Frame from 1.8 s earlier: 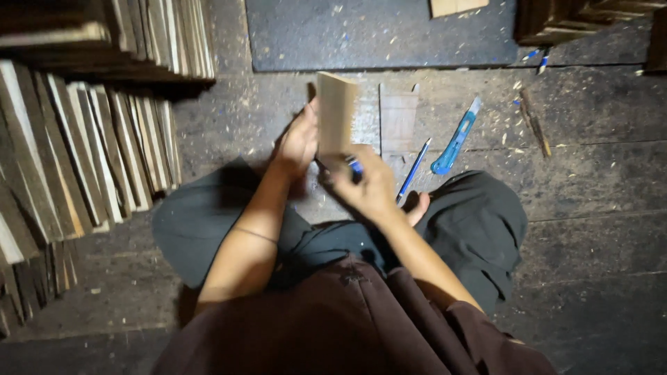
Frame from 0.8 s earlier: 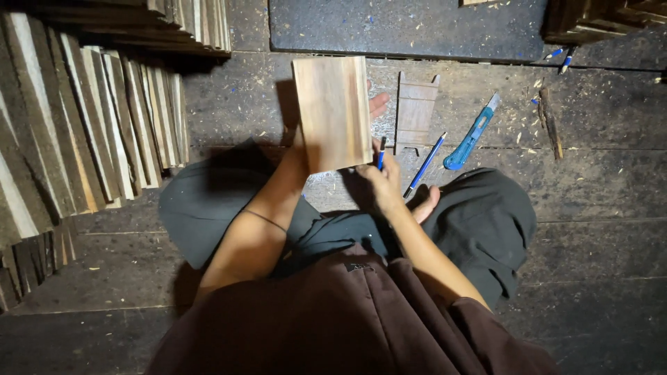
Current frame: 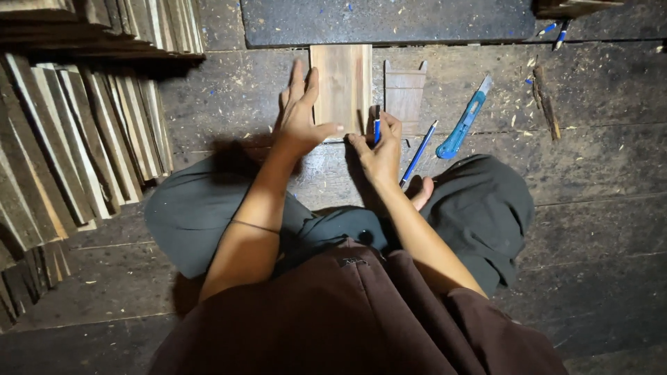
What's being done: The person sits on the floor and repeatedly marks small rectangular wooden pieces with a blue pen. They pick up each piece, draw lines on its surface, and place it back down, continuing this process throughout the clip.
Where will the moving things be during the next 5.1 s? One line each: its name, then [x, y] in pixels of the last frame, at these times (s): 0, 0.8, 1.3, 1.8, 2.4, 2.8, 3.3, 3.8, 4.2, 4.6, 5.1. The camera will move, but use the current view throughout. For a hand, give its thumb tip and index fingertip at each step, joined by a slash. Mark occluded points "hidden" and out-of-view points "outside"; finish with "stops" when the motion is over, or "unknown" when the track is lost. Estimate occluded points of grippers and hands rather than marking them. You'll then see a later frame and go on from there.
light rectangular wooden board: [342, 92] [341, 92] [341, 86] [327, 78] [340, 88] [341, 88] [359, 106] [343, 105] [340, 108] [312, 111] [316, 116]
notched brown wooden template: [403, 99] [394, 101] [396, 96] [414, 94] [425, 95] stops
blue pencil with black end: [377, 135] [370, 127] [390, 126] [376, 130] [408, 120] [396, 123] [415, 141] [358, 181] [353, 183] [337, 182] [338, 185]
blue pencil with black end: [419, 153] [419, 153] [419, 153] [419, 153] [432, 145] [417, 156] stops
left hand: [339, 130]/[314, 68] [336, 141]/[320, 82] [345, 112]/[324, 84] [312, 93]/[309, 76] [325, 105]/[323, 88] [329, 104]/[327, 89] [310, 94]/[329, 79] [311, 92]/[301, 63] [320, 100]/[303, 69] [316, 82]/[345, 78] [326, 80]/[354, 78]
right hand: [353, 133]/[376, 111] [352, 132]/[368, 116] [358, 127]/[368, 103] [371, 134]/[381, 111] [397, 104]/[400, 92] [374, 109]/[383, 92] [393, 111]/[396, 113] [333, 159]/[338, 162] [333, 156]/[332, 165] [321, 166]/[323, 153] [320, 174]/[322, 158]

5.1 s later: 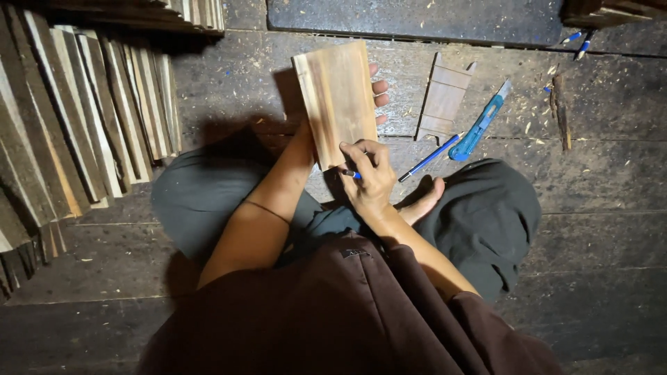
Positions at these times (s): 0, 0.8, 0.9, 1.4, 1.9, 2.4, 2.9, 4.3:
light rectangular wooden board: [337, 103] [358, 83] [359, 82] [356, 79] [380, 78] [368, 83] stops
notched brown wooden template: [444, 99] [444, 99] [444, 99] [444, 99] [444, 99] [444, 99] [445, 93] [367, 82]
blue pencil with black end: [356, 176] [380, 155] [381, 154] [382, 152] [412, 134] [393, 147] [444, 112] [386, 125]
left hand: [348, 67]/[376, 67] [339, 93]/[320, 55] [339, 94]/[322, 54] [333, 93]/[323, 46] [360, 81]/[344, 49] [350, 141]/[353, 74] [351, 142]/[342, 73] [348, 142]/[349, 72]
right hand: [340, 163]/[343, 146] [363, 125]/[366, 136] [364, 124]/[366, 135] [357, 125]/[362, 136] [390, 118]/[391, 130] [376, 113]/[382, 134] [411, 116]/[451, 104] [367, 123]/[386, 100]

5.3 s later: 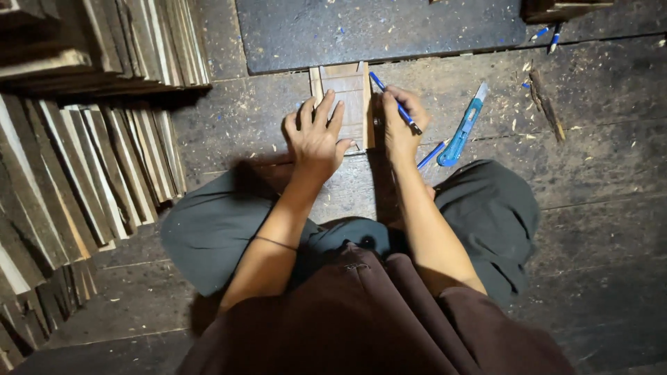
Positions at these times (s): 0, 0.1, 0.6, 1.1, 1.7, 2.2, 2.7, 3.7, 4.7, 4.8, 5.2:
blue pencil with black end: [396, 103] [398, 99] [400, 90] [398, 89] [400, 97] [419, 177] [396, 93] [403, 134] [376, 174] [358, 174] [322, 133]
left hand: [350, 144]/[342, 106] [351, 144]/[342, 106] [352, 142]/[343, 104] [353, 142]/[344, 105] [352, 143]/[342, 106] [348, 141]/[339, 106] [349, 143]/[341, 107] [349, 138]/[341, 104] [308, 93]/[315, 87] [328, 97]/[330, 101] [338, 94]/[344, 13]
right hand: [389, 93]/[390, 89] [392, 89]/[393, 85] [385, 84]/[385, 87] [386, 87]/[389, 96] [388, 92]/[390, 102] [388, 164]/[388, 165] [384, 88]/[385, 94] [383, 124]/[388, 134] [364, 170]/[358, 165] [349, 169]/[342, 162] [320, 141]/[316, 123]

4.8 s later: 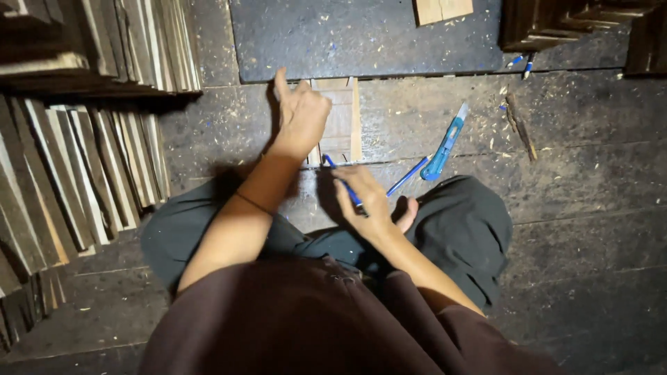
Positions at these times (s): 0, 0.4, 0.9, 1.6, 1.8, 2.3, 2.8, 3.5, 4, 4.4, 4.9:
blue pencil with black end: [346, 185] [311, 145] [313, 121] [323, 189] [311, 116] [363, 186] [363, 97] [352, 68] [337, 55] [370, 86] [357, 35]
left hand: [318, 109]/[319, 113] [327, 107]/[336, 31] [326, 103]/[336, 6] [326, 101]/[331, 4] [323, 100]/[329, 6] [320, 103]/[332, 24] [334, 145]/[329, 108] [338, 145]/[328, 105] [336, 134]/[330, 114] [339, 143]/[329, 104] [340, 142]/[330, 106]
right hand: [337, 180]/[331, 174] [309, 151]/[306, 134] [308, 138]/[310, 138] [320, 189]/[319, 188] [311, 150]/[307, 127] [351, 183]/[348, 183] [350, 90]/[356, 87] [337, 71]/[344, 77] [349, 72]/[342, 70] [353, 79]/[356, 81] [348, 64]/[347, 61]

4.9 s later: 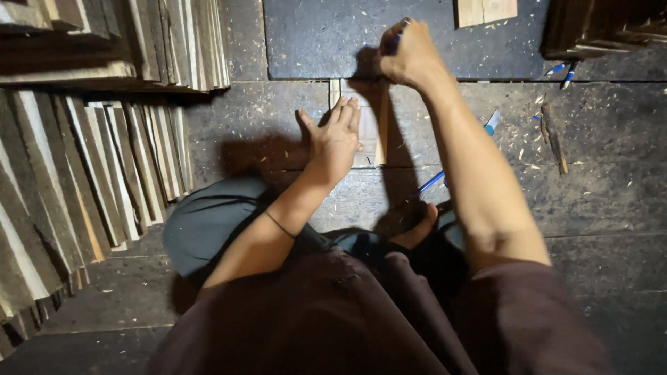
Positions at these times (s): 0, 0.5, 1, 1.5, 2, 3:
blue pencil with black end: [395, 42] [410, 200] [374, 200] [374, 207] [376, 202] [371, 205]
left hand: [365, 147]/[358, 109] [348, 146]/[357, 108] [342, 139]/[358, 104] [344, 150]/[356, 107] [326, 146]/[356, 106] [337, 146]/[355, 109]
right hand: [382, 70]/[382, 67] [393, 177]/[393, 189] [366, 193]/[370, 197] [368, 202]/[366, 198] [374, 198]/[373, 194] [366, 199]/[363, 195]

